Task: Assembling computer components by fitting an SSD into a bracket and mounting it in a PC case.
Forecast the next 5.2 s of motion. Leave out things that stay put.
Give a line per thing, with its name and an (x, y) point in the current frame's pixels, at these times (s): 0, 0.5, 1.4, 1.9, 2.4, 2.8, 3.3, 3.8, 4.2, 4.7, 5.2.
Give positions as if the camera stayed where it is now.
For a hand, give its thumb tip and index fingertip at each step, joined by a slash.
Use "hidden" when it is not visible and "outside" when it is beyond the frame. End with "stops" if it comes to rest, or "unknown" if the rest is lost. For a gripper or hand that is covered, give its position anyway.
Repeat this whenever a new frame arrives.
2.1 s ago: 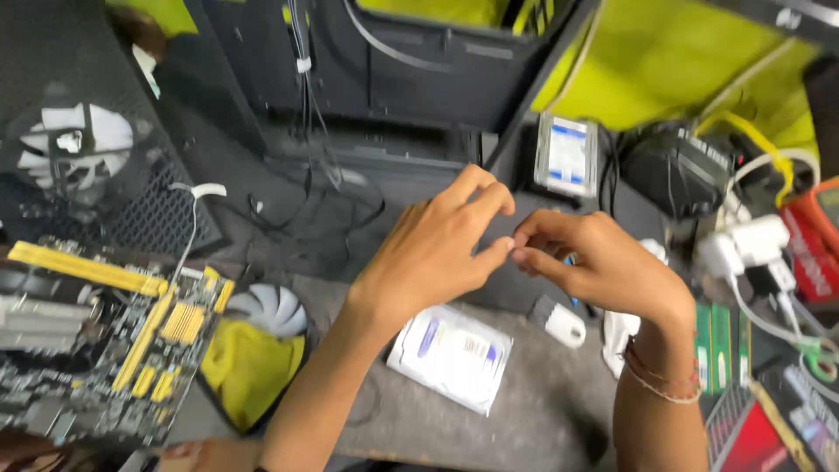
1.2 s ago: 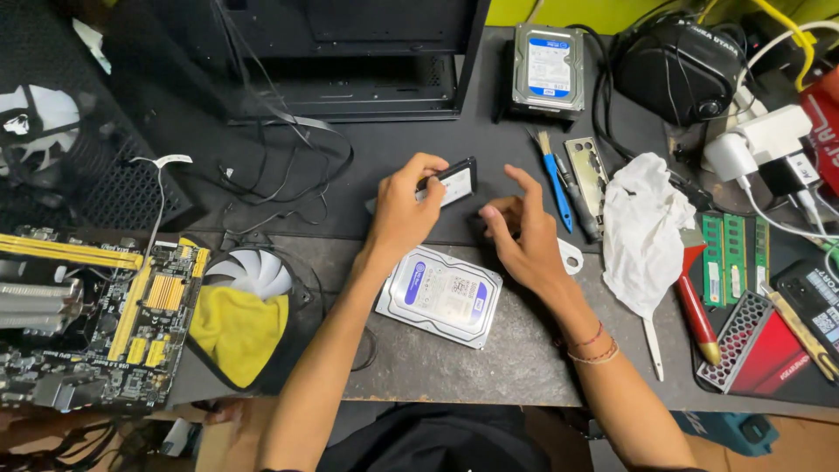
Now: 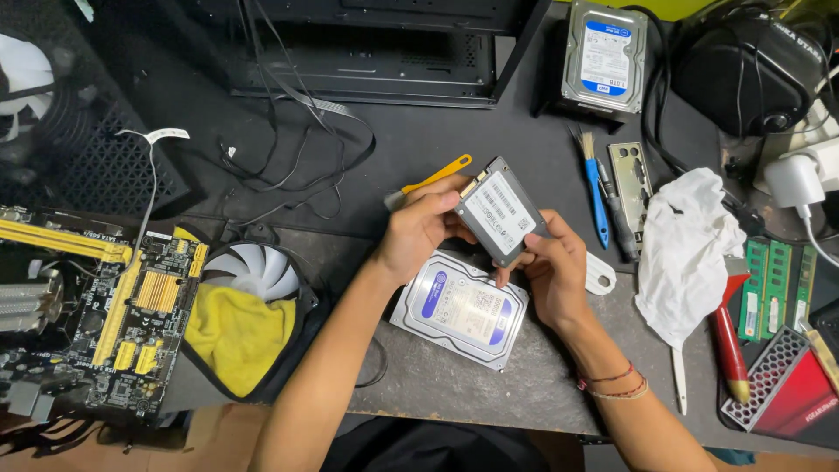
black SSD with blue and white labels: (499, 212) (498, 223) (497, 219) (484, 228) (485, 221) (510, 224) (514, 185) (490, 179) (494, 208) (502, 212) (547, 227)
left hand: (457, 195)/(484, 188) (460, 196)/(482, 196) (473, 196)/(474, 229) (459, 186)/(515, 166) (428, 173)/(479, 160) (487, 220)/(481, 177) (493, 207)/(497, 196) (456, 185)/(481, 187) (480, 219)/(480, 155) (489, 217)/(476, 171) (531, 210)/(533, 173)
right hand: (531, 239)/(519, 226) (521, 252)/(503, 241) (510, 258)/(499, 235) (508, 249)/(483, 245) (530, 235)/(510, 235) (547, 222)/(534, 203) (559, 234)/(527, 198) (561, 231)/(524, 211) (550, 224)/(524, 204) (559, 222)/(510, 216) (588, 209)/(530, 209)

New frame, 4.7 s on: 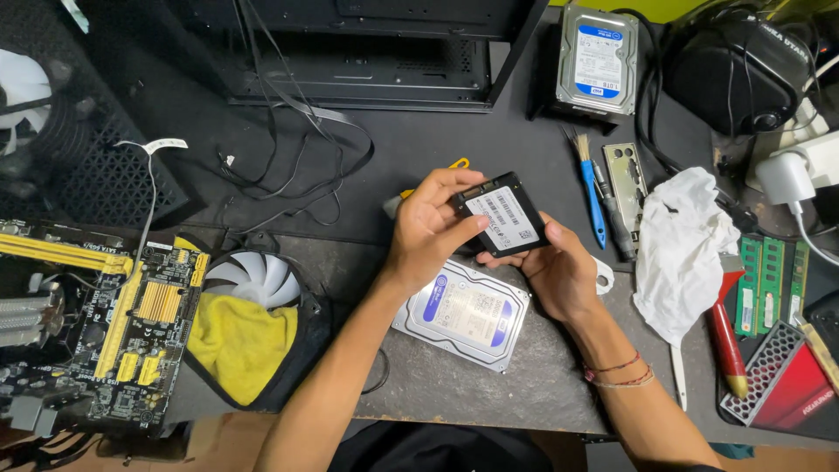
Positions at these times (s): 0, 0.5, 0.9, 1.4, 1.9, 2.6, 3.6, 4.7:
black SSD with blue and white labels: (501, 216) (545, 230) (551, 229) (553, 231) (553, 232) (603, 221) (607, 208) (589, 207)
black PC case: (367, 43) (367, 43) outside (365, 29) (354, 48) (359, 55) (369, 48) (444, 85)
small yellow-handled brush: (408, 195) (408, 195) (408, 195) (408, 195) (408, 195) (512, 209) (557, 264) (557, 264)
left hand: (488, 221)/(474, 176) (529, 214)/(531, 177) (573, 111)/(512, 58) (502, 158)/(490, 130) (465, 188)/(458, 165) (503, 219)/(519, 207) (491, 148)/(471, 159) (403, 247)/(390, 230)
right hand: (557, 225)/(508, 220) (585, 212)/(528, 212) (592, 213)/(533, 215) (595, 210)/(538, 215) (595, 215)/(536, 220) (644, 213)/(581, 209) (651, 207)/(589, 191) (636, 211)/(570, 204)

